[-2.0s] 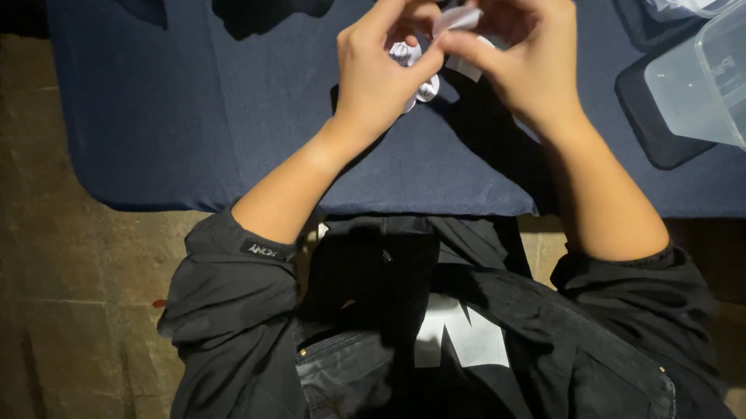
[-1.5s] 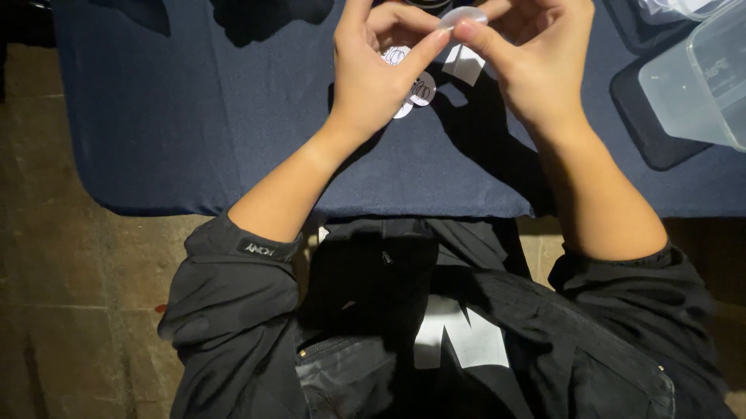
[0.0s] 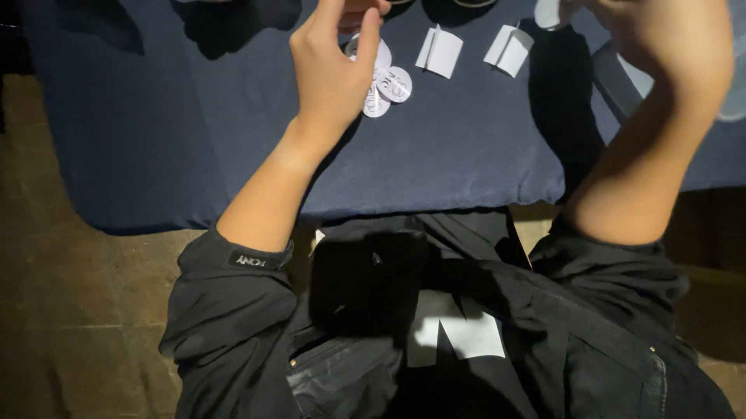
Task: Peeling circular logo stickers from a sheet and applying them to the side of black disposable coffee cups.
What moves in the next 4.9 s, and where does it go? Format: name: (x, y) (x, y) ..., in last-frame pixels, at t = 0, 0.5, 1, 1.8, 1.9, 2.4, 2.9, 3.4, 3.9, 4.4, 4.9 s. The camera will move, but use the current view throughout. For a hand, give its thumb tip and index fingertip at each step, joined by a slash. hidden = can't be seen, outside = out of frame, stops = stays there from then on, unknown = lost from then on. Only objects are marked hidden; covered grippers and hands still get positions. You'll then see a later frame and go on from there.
round white logo sticker: (372, 55) (372, 55) (365, 50) (379, 30) (387, 22) (405, 14) (394, 7) outside (395, 1) stops
left hand: (368, 11)/(378, 5) (364, 11)/(375, 6) (374, 56)/(372, 24) (383, 23)/(358, 11) (386, 22)/(366, 18) (401, 30)/(400, 23) (382, 18)/(383, 21) (400, 24)/(405, 11) (401, 33)/(406, 21) stops

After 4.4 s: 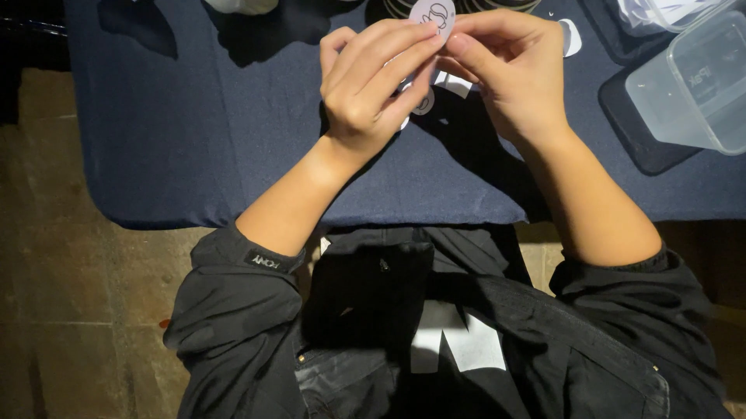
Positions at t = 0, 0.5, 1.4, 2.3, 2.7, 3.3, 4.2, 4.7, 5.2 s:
round white logo sticker: (432, 21) (431, 24) (430, 30) stops
left hand: (433, 50)/(438, 38) (436, 51)/(439, 42) (437, 54)/(438, 48) stops
right hand: (447, 37)/(445, 30) (442, 46)/(443, 40) (439, 52)/(444, 44) (441, 53)/(442, 47) (443, 52)/(443, 48) (440, 56)/(443, 48) (438, 57)/(443, 49) (442, 51)/(440, 45) (443, 53)/(444, 49)

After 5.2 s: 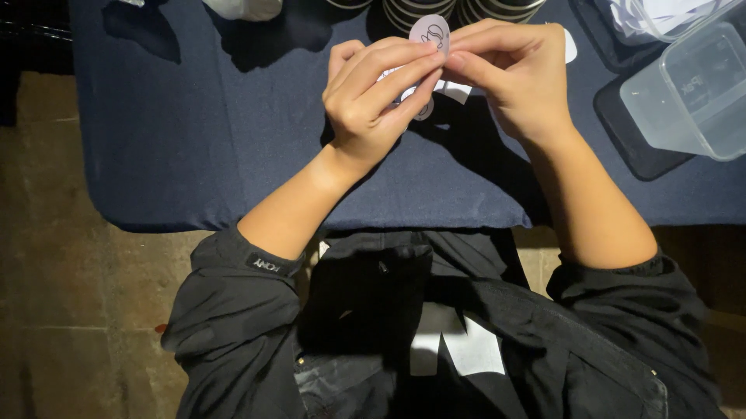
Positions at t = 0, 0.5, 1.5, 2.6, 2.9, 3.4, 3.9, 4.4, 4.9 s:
round white logo sticker: (430, 38) (430, 39) (430, 37) (427, 46) (450, 42) (429, 33) (431, 39) (436, 27) (439, 33)
left hand: (435, 60)/(439, 57) (437, 61)/(438, 58) (436, 55)/(439, 53) (439, 58)/(432, 40) (424, 58)/(445, 37) (419, 52)/(425, 47) (440, 51)/(432, 30) (435, 51)/(443, 34) (440, 60)/(444, 45)
right hand: (444, 59)/(444, 54) (441, 59)/(445, 54) (441, 53)/(443, 52) (441, 49)/(447, 51) (461, 28)/(469, 35) (467, 26)/(461, 32) (449, 43)/(440, 41) (449, 44)/(439, 39) (449, 51)/(444, 47)

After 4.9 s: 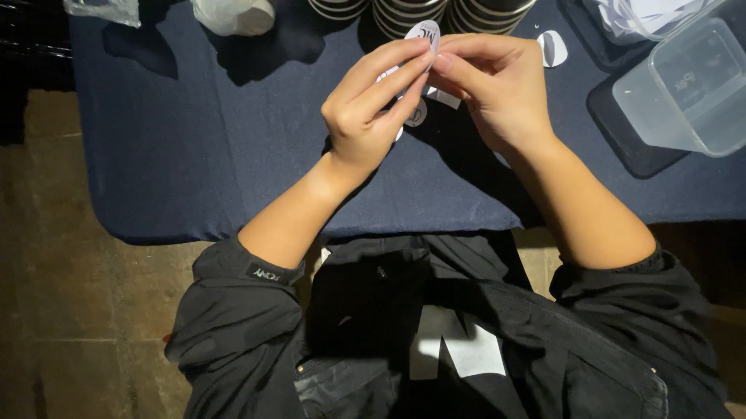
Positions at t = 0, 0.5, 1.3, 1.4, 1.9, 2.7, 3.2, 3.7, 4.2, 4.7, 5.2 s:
left hand: (426, 68)/(428, 54) (426, 70)/(429, 58) (427, 71)/(431, 61) (426, 71)/(431, 61) (420, 76)/(429, 64) (419, 81)/(429, 67) (420, 82)/(429, 68) (431, 80)/(434, 68) stops
right hand: (434, 59)/(430, 55) (430, 63)/(432, 59) (435, 64)/(433, 61) stops

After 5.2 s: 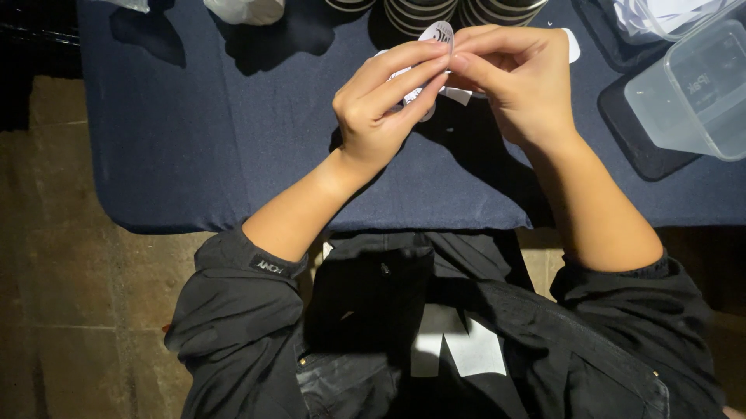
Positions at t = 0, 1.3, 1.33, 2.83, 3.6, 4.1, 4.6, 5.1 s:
round white logo sticker: (437, 43) (435, 48) (435, 48) (441, 50) (444, 54) (560, 48) (570, 99) (561, 105)
left hand: (443, 70)/(444, 58) (443, 70)/(448, 60) (443, 71)/(449, 60) (423, 48)/(432, 37) (433, 58)/(402, 6) (428, 68)/(436, 48) (384, 57)/(395, 39) (384, 74)/(384, 39)
right hand: (449, 58)/(449, 56) (450, 62)/(454, 56) (451, 63)/(454, 57) (443, 51)/(454, 46) (453, 46)/(466, 26) (588, 37)/(596, 31) (575, 99)/(581, 85) (518, 38)/(522, 40)

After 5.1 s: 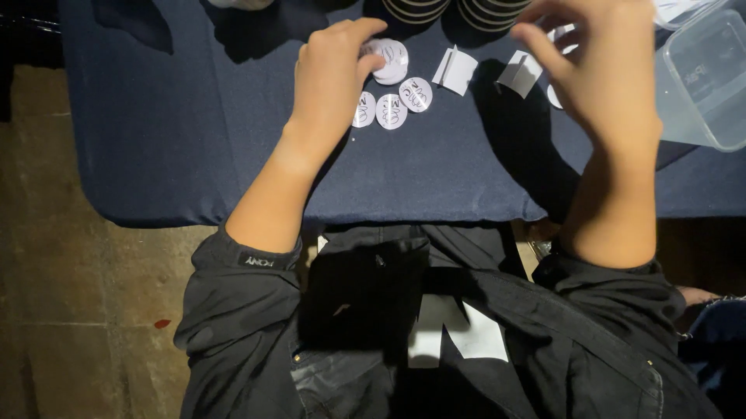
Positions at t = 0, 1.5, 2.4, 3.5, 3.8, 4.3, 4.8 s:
round white logo sticker: (387, 58) (424, 31) (437, 16) (434, 18) (432, 18) (430, 16) (427, 15)
left hand: (381, 63)/(381, 28) (422, 52)/(426, 44) (423, 49)/(436, 36) (430, 45)/(438, 37) (428, 43)/(437, 36) (356, 3)/(355, 12) (419, 38)/(429, 32)
right hand: (518, 27)/(522, 29) (440, 48)/(450, 17) (450, 31)/(442, 32) (441, 40)/(443, 37) (439, 41)/(441, 36) (453, 84)/(429, 83) (442, 40)/(442, 36)

